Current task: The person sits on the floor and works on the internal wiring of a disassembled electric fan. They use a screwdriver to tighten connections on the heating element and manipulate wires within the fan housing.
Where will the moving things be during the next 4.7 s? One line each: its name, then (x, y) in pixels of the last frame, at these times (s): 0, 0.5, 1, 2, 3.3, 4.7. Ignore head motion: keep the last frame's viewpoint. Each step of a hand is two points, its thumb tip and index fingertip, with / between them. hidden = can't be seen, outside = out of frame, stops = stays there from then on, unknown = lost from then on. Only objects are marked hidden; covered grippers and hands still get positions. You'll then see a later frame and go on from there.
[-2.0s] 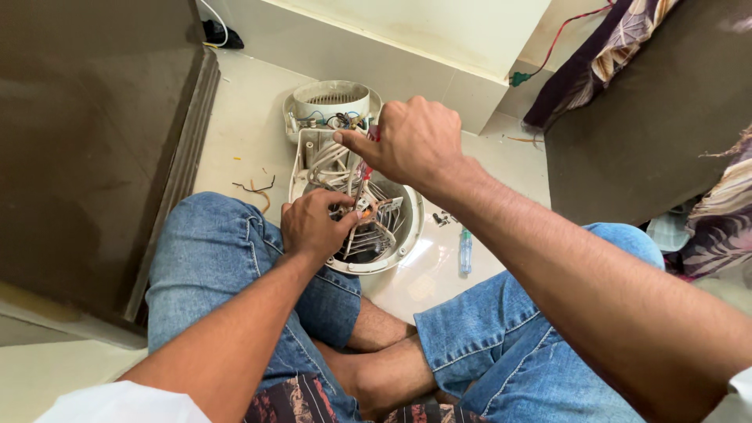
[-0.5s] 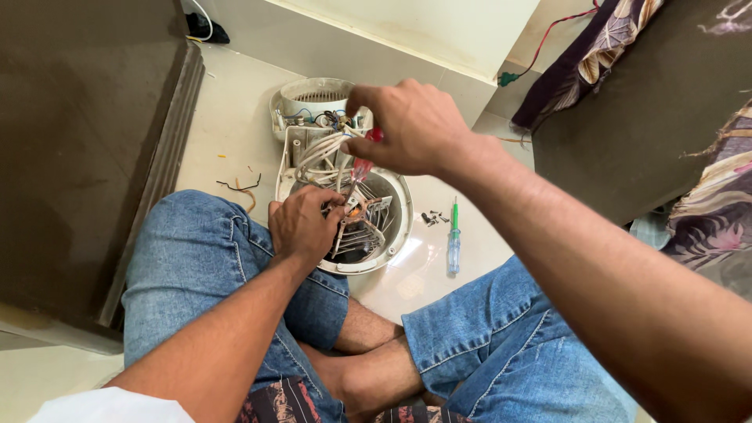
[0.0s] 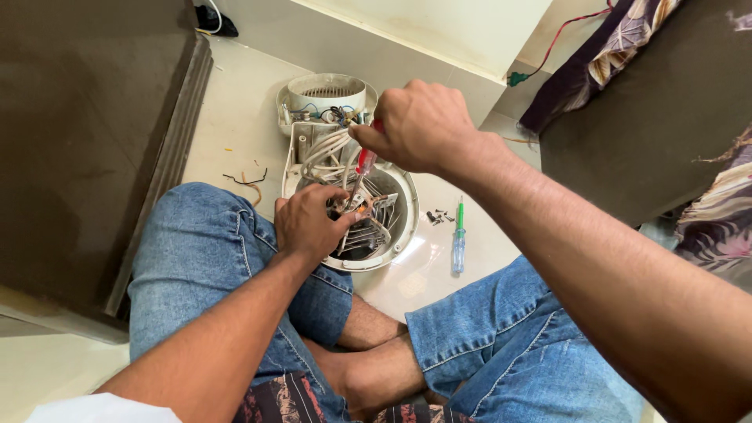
right hand: (353, 133)/(394, 135) (351, 122)/(402, 152) (364, 136)/(381, 123) (372, 145)/(354, 122) (365, 146)/(381, 132) (364, 139)/(393, 139)

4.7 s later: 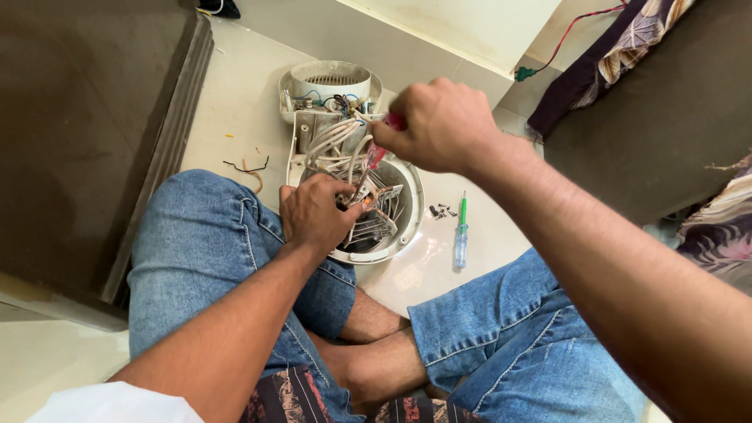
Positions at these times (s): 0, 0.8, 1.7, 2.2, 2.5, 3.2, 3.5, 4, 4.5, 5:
red-handled screwdriver: (375, 156) (373, 154) (364, 156) (371, 151) (369, 149) (375, 154) (377, 151) (383, 148) (413, 140) (459, 137)
left hand: (363, 207)/(353, 191) (356, 203)/(353, 191) (361, 210)/(353, 192) (361, 213)/(352, 190) (362, 216)/(351, 191) (364, 216)/(355, 192) (366, 216)/(355, 191) (365, 215)/(356, 189) (365, 213)/(355, 195) (424, 155)/(436, 174)
right hand: (376, 128)/(404, 129) (385, 146)/(383, 131) (350, 137)/(383, 131) (370, 132)/(367, 110) (369, 135)/(367, 122) (373, 141)/(379, 126) (375, 141)/(383, 125) (383, 136)/(389, 117) (415, 123)/(423, 109) (457, 134)/(473, 121)

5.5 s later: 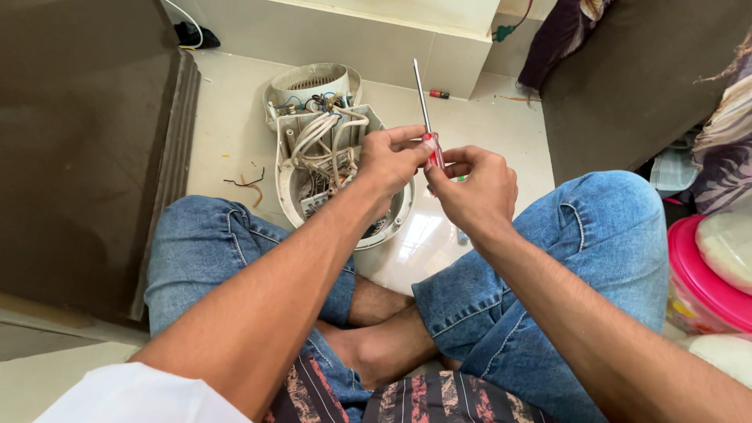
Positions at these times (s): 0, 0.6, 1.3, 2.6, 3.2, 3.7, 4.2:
red-handled screwdriver: (429, 135) (443, 164) (423, 178) (421, 179) (418, 200) (405, 190) (405, 190)
left hand: (429, 146)/(427, 132) (428, 198)/(432, 179) (427, 218)/(434, 204) (432, 215)/(434, 201) (381, 184)/(378, 174) (346, 205)/(305, 174) (345, 210)/(317, 192)
right hand: (427, 162)/(439, 162) (437, 186)/(444, 189) (425, 202)/(426, 199) (433, 197)/(434, 197) (424, 193)/(427, 196) (402, 196)/(407, 190) (353, 206)/(359, 188)

